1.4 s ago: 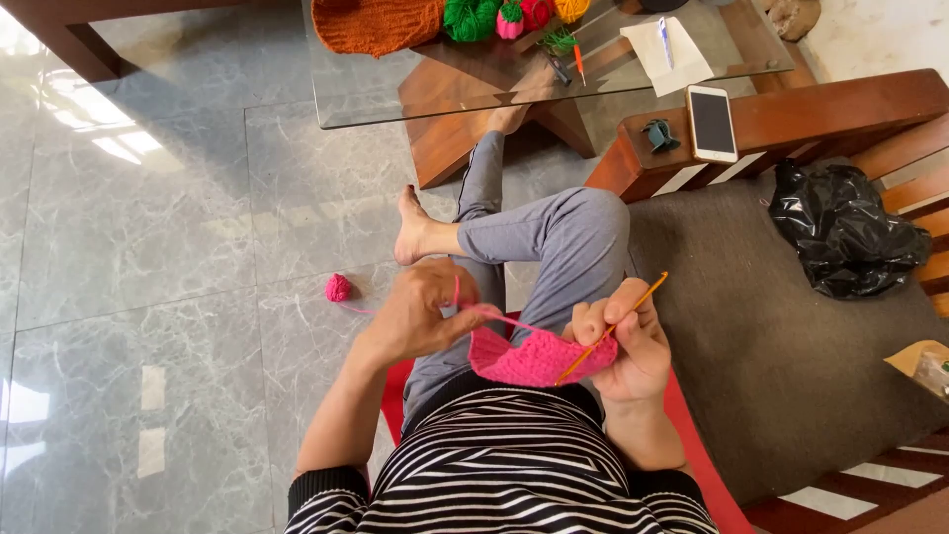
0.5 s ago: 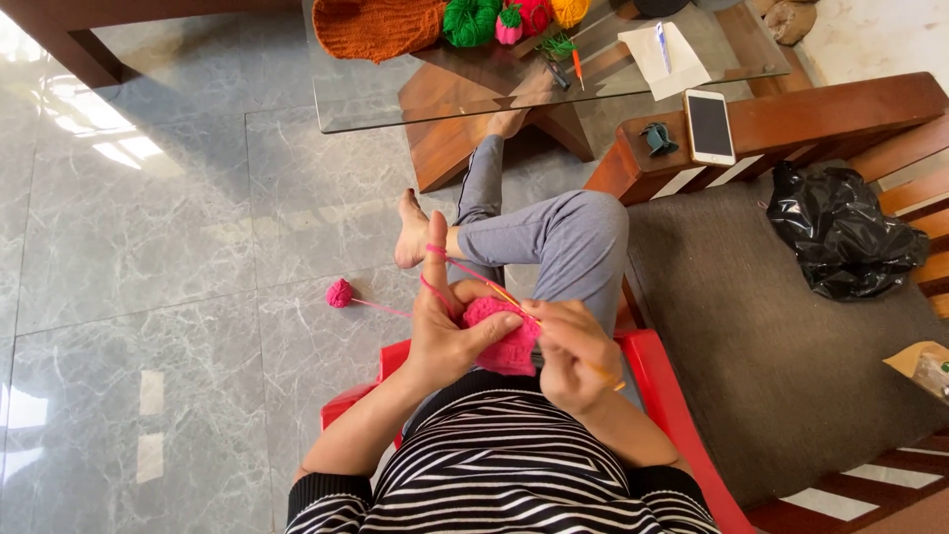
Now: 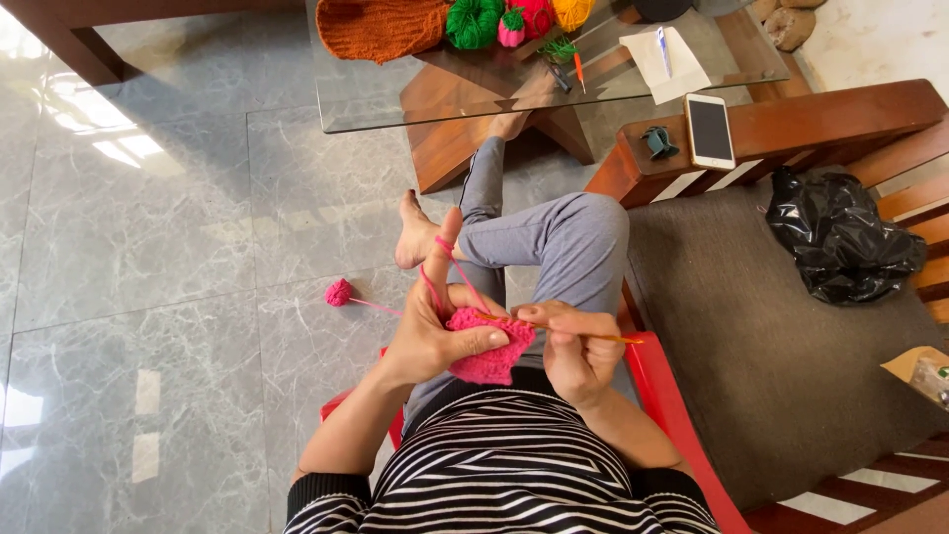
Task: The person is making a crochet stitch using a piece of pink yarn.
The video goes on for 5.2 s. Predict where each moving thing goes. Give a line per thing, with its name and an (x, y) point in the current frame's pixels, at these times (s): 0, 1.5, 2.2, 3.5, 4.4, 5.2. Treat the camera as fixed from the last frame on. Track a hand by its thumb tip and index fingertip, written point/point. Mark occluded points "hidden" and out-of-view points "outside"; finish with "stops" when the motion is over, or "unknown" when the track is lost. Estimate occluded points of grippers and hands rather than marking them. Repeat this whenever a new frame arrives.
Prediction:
pink crochet piece: (491, 346) (488, 339) (488, 339) (499, 339) (491, 337) (495, 326)
orange crochet hook: (560, 329) (578, 305) (596, 311) (567, 335) (595, 309) (550, 356)
left hand: (511, 349)/(448, 216) (511, 339)/(477, 227) (508, 336)/(499, 249) (518, 339)/(492, 234) (505, 316)/(504, 269) (506, 304)/(491, 246)
right hand: (565, 331)/(554, 325) (590, 306)/(582, 304) (603, 313)/(597, 311) (555, 335)/(552, 330) (596, 312)/(581, 310) (528, 348)/(529, 337)

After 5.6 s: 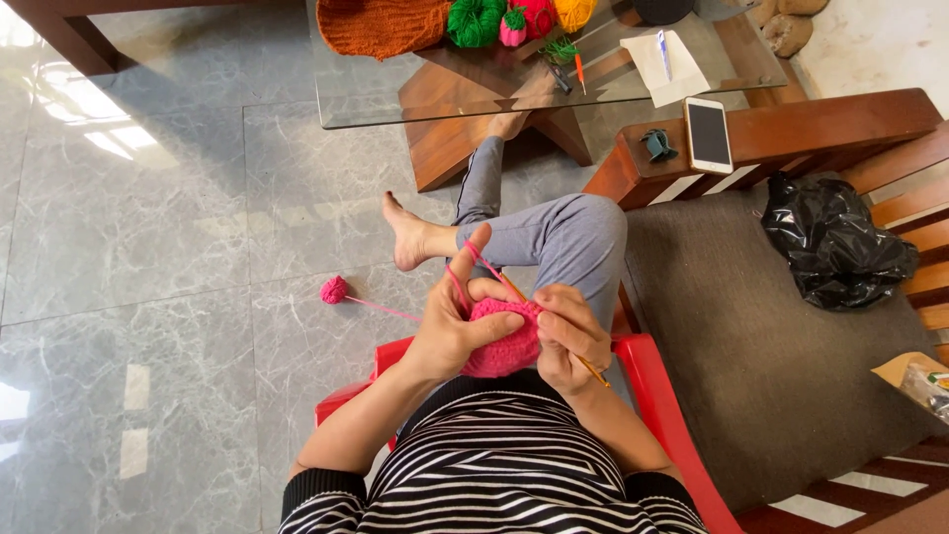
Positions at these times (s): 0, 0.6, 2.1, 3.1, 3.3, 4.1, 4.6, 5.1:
pink crochet piece: (503, 337) (504, 342) (486, 350) (504, 340) (503, 344) (488, 344) (474, 371) (494, 330)
orange crochet hook: (553, 329) (571, 318) (590, 333) (558, 330) (547, 335) (581, 344) (593, 350) (553, 311)
left hand: (521, 324)/(484, 232) (486, 283)/(465, 306) (505, 344)/(513, 313) (528, 336)/(455, 224) (522, 324)/(458, 235) (512, 337)/(467, 222) (495, 372)/(523, 285) (518, 319)/(481, 256)
right hand: (541, 334)/(536, 322) (572, 320)/(563, 321) (577, 331)/(567, 328) (549, 330)/(538, 324) (523, 326)/(521, 320) (568, 345)/(557, 338) (578, 356)/(567, 353) (548, 312)/(538, 311)

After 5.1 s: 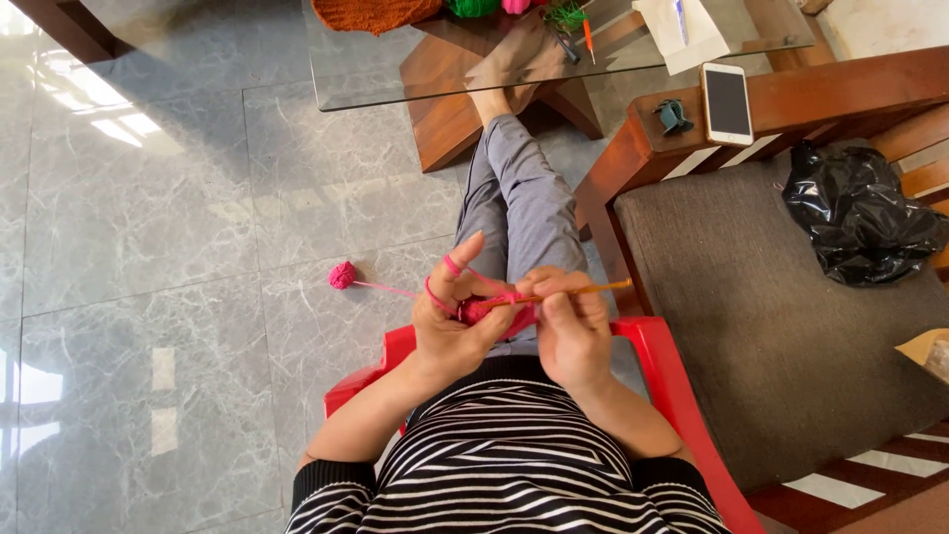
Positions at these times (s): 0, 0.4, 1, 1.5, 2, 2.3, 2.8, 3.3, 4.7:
pink crochet piece: (495, 314) (516, 308) (508, 315) (509, 317) (503, 326) (504, 319) (502, 321) (500, 324) (491, 326)
orange crochet hook: (558, 294) (578, 276) (552, 328) (593, 274) (606, 291) (576, 337) (541, 332) (583, 358) (528, 312)
left hand: (520, 303)/(480, 239) (529, 312)/(506, 238) (527, 299)/(500, 229) (519, 308)/(510, 242) (515, 316)/(514, 256) (511, 291)/(502, 250) (527, 308)/(503, 242) (509, 316)/(508, 263) (507, 307)/(450, 209)
right hand: (551, 295)/(541, 294) (572, 278)/(560, 276) (539, 311)/(537, 307) (590, 278)/(579, 280) (604, 294)/(591, 293) (549, 328)/(542, 320) (524, 318)/(526, 314) (562, 351)/(560, 344) (522, 308)/(511, 309)

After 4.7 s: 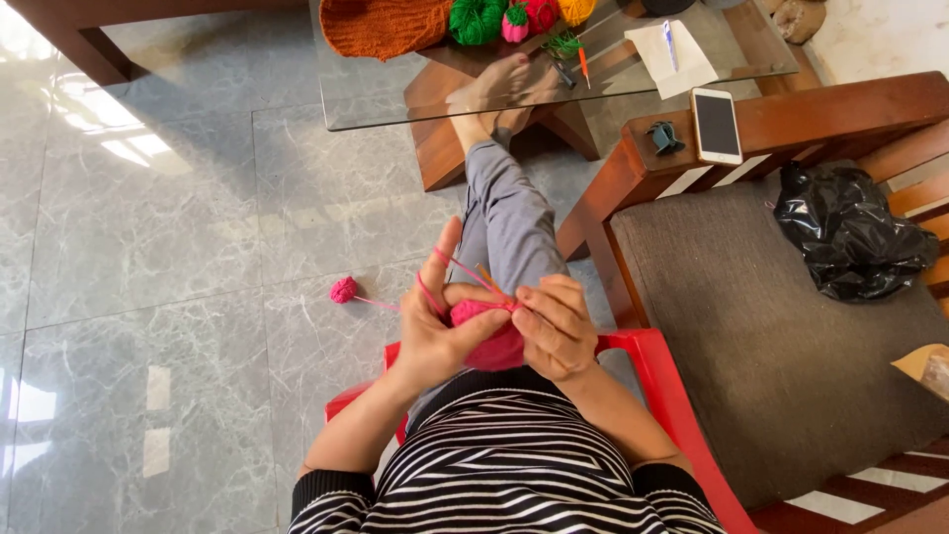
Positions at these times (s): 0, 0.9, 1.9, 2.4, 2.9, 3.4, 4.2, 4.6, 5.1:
pink crochet piece: (491, 334) (495, 330) (494, 336) (490, 351) (494, 346) (495, 333) (519, 334) (521, 358) (501, 357)
orange crochet hook: (526, 320) (534, 322) (590, 328) (588, 310) (599, 329) (590, 347) (589, 295) (606, 306) (566, 314)
left hand: (506, 315)/(452, 221) (518, 313)/(461, 225) (511, 323)/(476, 229) (506, 342)/(510, 260) (505, 325)/(507, 259) (509, 309)/(505, 262) (485, 320)/(474, 228) (412, 341)/(411, 369) (441, 370)/(503, 267)
right hand: (521, 317)/(510, 317) (518, 321)/(521, 315) (583, 331)/(572, 323) (593, 310)/(578, 308) (601, 328)/(586, 323) (574, 349)/(565, 340) (594, 298)/(578, 301) (621, 304)/(602, 309) (570, 319)/(554, 318)

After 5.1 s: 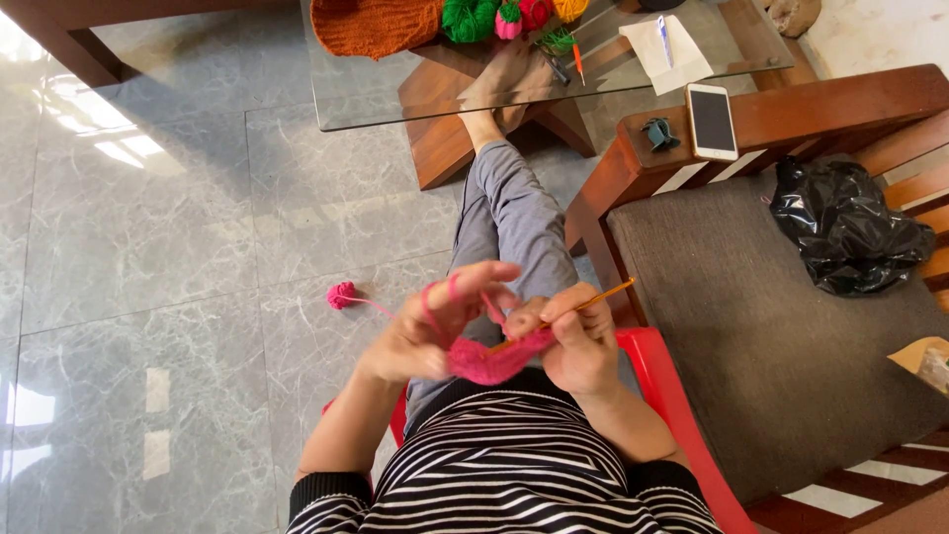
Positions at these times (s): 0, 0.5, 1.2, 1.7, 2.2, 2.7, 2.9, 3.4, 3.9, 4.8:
pink crochet piece: (498, 357) (482, 330) (485, 330) (471, 349) (455, 383) (494, 328) (505, 337) (514, 367) (491, 331) (494, 342)
orange crochet hook: (564, 314) (517, 320) (552, 324) (578, 349) (581, 336) (544, 309) (577, 294) (596, 304) (537, 327) (585, 288)
left hand: (439, 372)/(499, 268) (502, 320)/(448, 237) (499, 321)/(468, 234) (490, 337)/(496, 271) (476, 375)/(506, 337) (510, 317)/(503, 271) (507, 343)/(498, 335) (458, 349)/(436, 360) (509, 310)/(441, 222) (510, 341)/(496, 244)
right hand: (567, 319)/(551, 318) (500, 319)/(498, 313) (533, 327)/(526, 314) (561, 352)/(550, 341) (574, 344)/(559, 340) (533, 309)/(521, 310) (567, 299)/(555, 302) (602, 300)/(590, 310) (515, 315)/(523, 314) (595, 292)/(578, 295)

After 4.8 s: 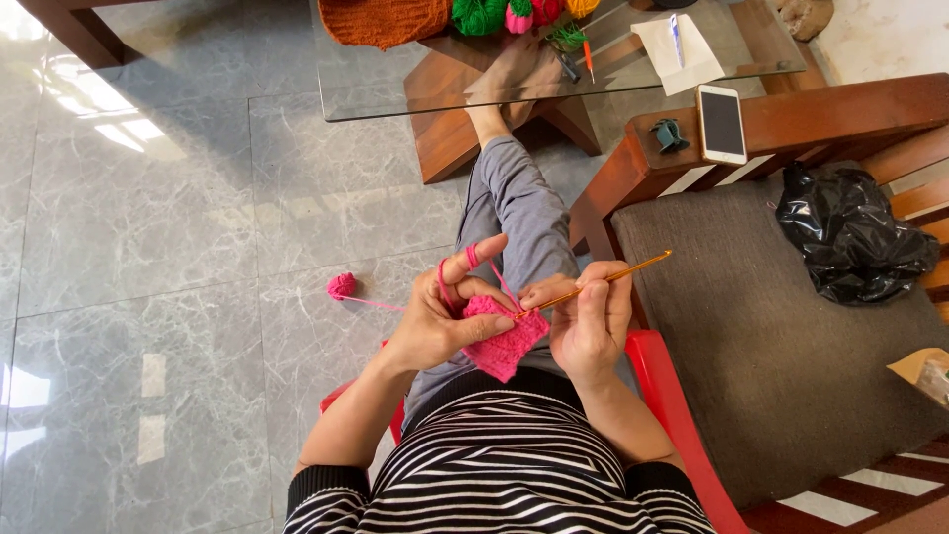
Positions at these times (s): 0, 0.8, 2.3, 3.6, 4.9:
pink crochet piece: (501, 335) (496, 328) (523, 361) (491, 331) (492, 325)
orange crochet hook: (595, 283) (537, 322) (582, 315) (558, 320) (526, 319)
left hand: (518, 334)/(505, 236) (514, 312)/(474, 223) (501, 293)/(481, 292) (510, 337)/(448, 217) (514, 318)/(471, 231)
right hand: (605, 287)/(587, 289) (520, 317)/(528, 313) (595, 302)/(583, 308) (553, 322)/(539, 315) (512, 322)/(515, 316)

